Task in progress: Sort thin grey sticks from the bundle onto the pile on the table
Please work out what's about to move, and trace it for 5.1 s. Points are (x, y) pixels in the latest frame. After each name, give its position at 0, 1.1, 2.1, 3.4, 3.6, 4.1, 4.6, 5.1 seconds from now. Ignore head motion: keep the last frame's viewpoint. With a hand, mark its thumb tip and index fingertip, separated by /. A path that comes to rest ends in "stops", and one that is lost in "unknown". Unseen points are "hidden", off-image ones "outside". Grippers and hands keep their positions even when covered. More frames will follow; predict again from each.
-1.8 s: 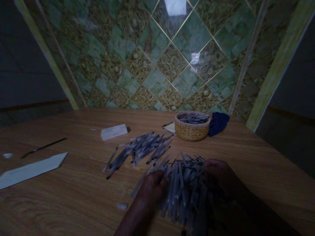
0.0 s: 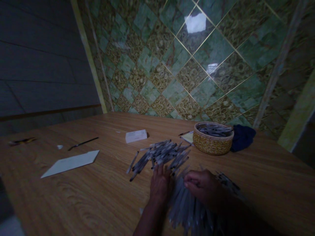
translucent grey pen: hidden (205, 189) (193, 190) (173, 176) (180, 181) (191, 189) (209, 194) (218, 196)
left hand: (171, 178)/(173, 173) (188, 181)/(181, 182) (186, 168)/(192, 169) (168, 158)/(172, 160) (175, 160)/(180, 164) (183, 164)/(189, 167) (214, 183)/(217, 196) (222, 195)/(225, 212)
right hand: (187, 185)/(187, 192) (227, 201)/(217, 198) unknown

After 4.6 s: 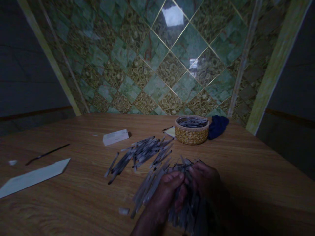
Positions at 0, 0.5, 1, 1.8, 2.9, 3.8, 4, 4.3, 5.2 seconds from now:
translucent grey pen: (181, 184) (188, 183) (190, 186) (189, 181) (188, 181) (165, 171) (165, 169) hidden hidden
left hand: (184, 173)/(188, 184) (192, 182)/(195, 196) (192, 184)/(194, 199) (190, 182)/(191, 197) (188, 183)/(188, 196) (164, 179)/(163, 181) (165, 182)/(165, 182) (163, 181)/(164, 181) (152, 172)/(154, 176)
right hand: (189, 169)/(192, 180) (193, 177)/(193, 181) (193, 180)/(195, 183) (190, 176)/(195, 183) (191, 173)/(192, 176) (196, 166)/(199, 173) (197, 165)/(198, 170) (197, 164)/(197, 164) (198, 164)/(197, 165)

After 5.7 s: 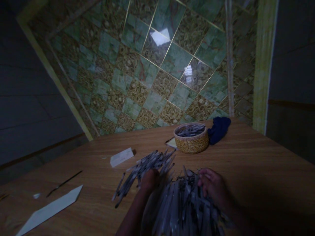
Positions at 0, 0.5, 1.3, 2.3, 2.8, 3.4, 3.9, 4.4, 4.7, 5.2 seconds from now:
translucent grey pen: hidden hidden (173, 184) (141, 174) (167, 191) (185, 195) (181, 195) stops
right hand: (200, 174)/(199, 175) (198, 174)/(197, 177) (174, 193)/(175, 207) (185, 190)/(187, 197) (183, 181)/(183, 186) (196, 178)/(202, 189) (196, 189)/(197, 186) (195, 183)/(199, 190) (194, 185)/(197, 186) (194, 184)/(198, 190)

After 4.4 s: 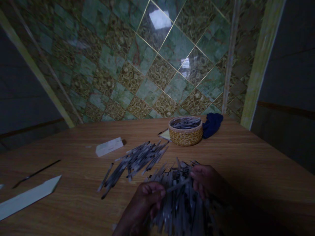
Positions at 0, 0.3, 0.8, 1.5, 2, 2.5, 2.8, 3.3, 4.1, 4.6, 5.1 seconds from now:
translucent grey pen: (176, 187) (176, 187) (176, 187) (173, 185) (176, 190) (176, 189) (176, 189) (159, 184) hidden hidden hidden
left hand: (167, 190)/(164, 196) (167, 191)/(164, 197) (166, 191)/(164, 196) (163, 189)/(159, 195) (166, 193)/(164, 197) (167, 194)/(164, 196) (166, 194)/(164, 196) (152, 189)/(149, 191) (153, 189)/(153, 196) (148, 192)/(149, 198) (136, 188)/(139, 192)
right hand: (190, 174)/(193, 181) (189, 177)/(191, 177) (189, 176)/(192, 181) (193, 180)/(194, 176) (191, 181)/(192, 177) (191, 182)/(192, 179) (192, 182)/(192, 178) (200, 170)/(201, 167) (190, 191)/(182, 192) (192, 188)/(186, 187) (187, 201)/(177, 202)

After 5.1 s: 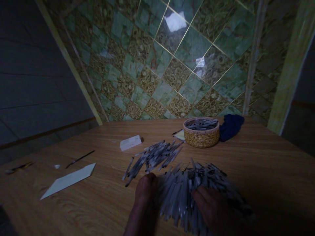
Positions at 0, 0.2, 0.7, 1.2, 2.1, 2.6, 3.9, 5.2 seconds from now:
translucent grey pen: hidden hidden hidden hidden (181, 184) (158, 176) (179, 210) (177, 178)
left hand: (154, 179)/(157, 183) (152, 174)/(155, 178) (168, 158)/(166, 156) unknown
right hand: (202, 198)/(192, 198) (206, 185)/(201, 187) (212, 175)/(211, 180) (213, 175)/(211, 181) (184, 191)/(187, 209) (192, 231)/outside (193, 184)/(198, 196) (195, 187)/(196, 187)

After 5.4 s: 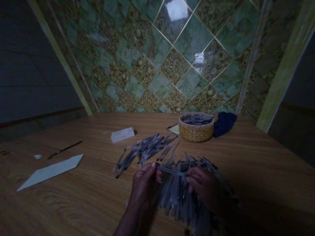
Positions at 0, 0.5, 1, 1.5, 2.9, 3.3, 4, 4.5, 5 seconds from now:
translucent grey pen: (170, 171) (170, 172) (171, 172) (171, 172) (171, 172) (171, 172) (171, 172) (173, 173) (153, 161)
left hand: (157, 164)/(158, 167) (158, 165)/(158, 167) (159, 165)/(158, 168) (159, 164)/(158, 167) (159, 165)/(157, 168) (159, 165)/(158, 168) (158, 164)/(156, 167) (160, 165)/(160, 169) (141, 160)/(140, 163)
right hand: (187, 179)/(188, 181) (186, 174)/(187, 185) (186, 183)/(187, 180) (186, 178)/(188, 182) (186, 177)/(188, 186) (187, 182)/(188, 183) (188, 177)/(190, 176) (188, 179)/(190, 176) (204, 162)/(206, 159)

